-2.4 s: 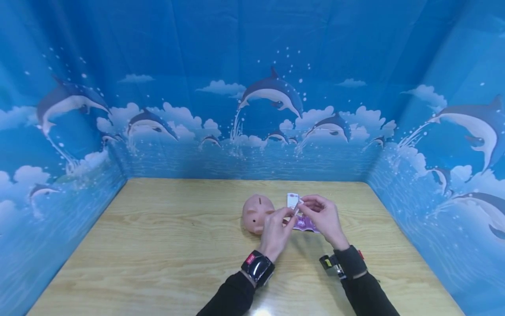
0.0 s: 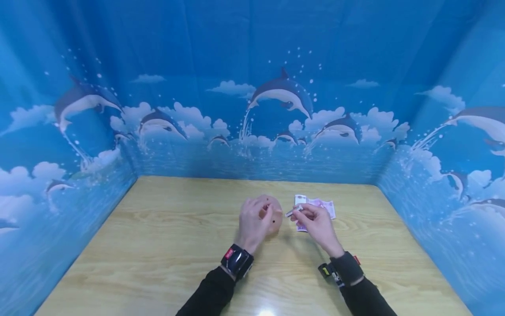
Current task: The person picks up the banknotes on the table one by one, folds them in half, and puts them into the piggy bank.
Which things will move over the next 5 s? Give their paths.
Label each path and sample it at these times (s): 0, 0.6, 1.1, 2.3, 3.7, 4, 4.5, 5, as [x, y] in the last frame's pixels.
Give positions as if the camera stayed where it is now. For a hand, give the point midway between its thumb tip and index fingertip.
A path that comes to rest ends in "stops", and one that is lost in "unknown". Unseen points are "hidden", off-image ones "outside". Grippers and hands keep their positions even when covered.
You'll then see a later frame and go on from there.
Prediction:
folded pale banknote: [294, 212] [288, 207] [283, 203] [276, 196] [272, 195] [272, 195] [271, 194] hidden
right hand: [293, 212] [287, 207] [281, 203] [273, 195] [268, 198] stops

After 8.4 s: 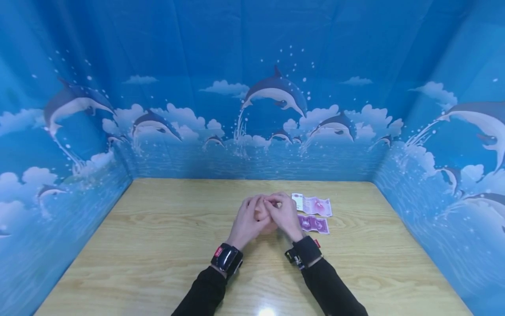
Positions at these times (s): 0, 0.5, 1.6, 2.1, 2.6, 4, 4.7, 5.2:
left hand: [266, 205] [266, 205] [268, 205] [265, 204] [275, 211] [303, 233] stops
right hand: [263, 201] [263, 201] [270, 200] [283, 203] [297, 204] [312, 225] stops

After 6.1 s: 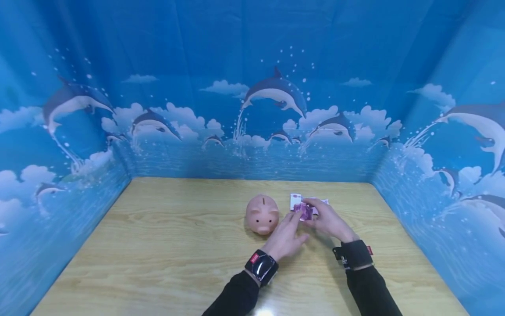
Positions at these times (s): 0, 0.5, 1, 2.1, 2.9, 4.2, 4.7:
left hand: [304, 222] [306, 221] [305, 215] [296, 207] stops
right hand: [302, 212] [300, 209] [306, 202] [306, 201] [302, 205] [298, 204] [298, 205]

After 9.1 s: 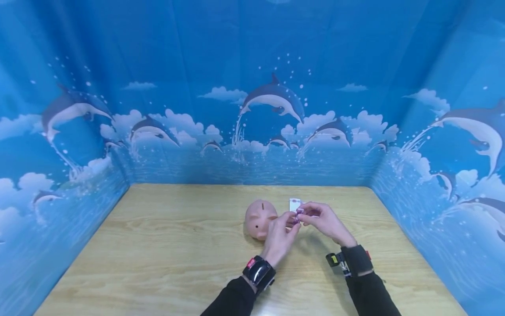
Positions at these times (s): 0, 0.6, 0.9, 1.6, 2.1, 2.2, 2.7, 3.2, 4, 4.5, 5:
dark purple banknote: [298, 215] [296, 215] [296, 215] [297, 214] [298, 214] [298, 213] [298, 208] [296, 206] [292, 206] [288, 205] [286, 203]
left hand: [298, 220] [296, 219] [296, 219] [296, 220] [295, 219] [296, 219] [295, 218] [294, 215] [287, 214] [282, 213] [280, 212]
right hand: [296, 215] [295, 215] [295, 215] [294, 216] [294, 215] [295, 213] [294, 208] [293, 207] [286, 209] [282, 207] [281, 206]

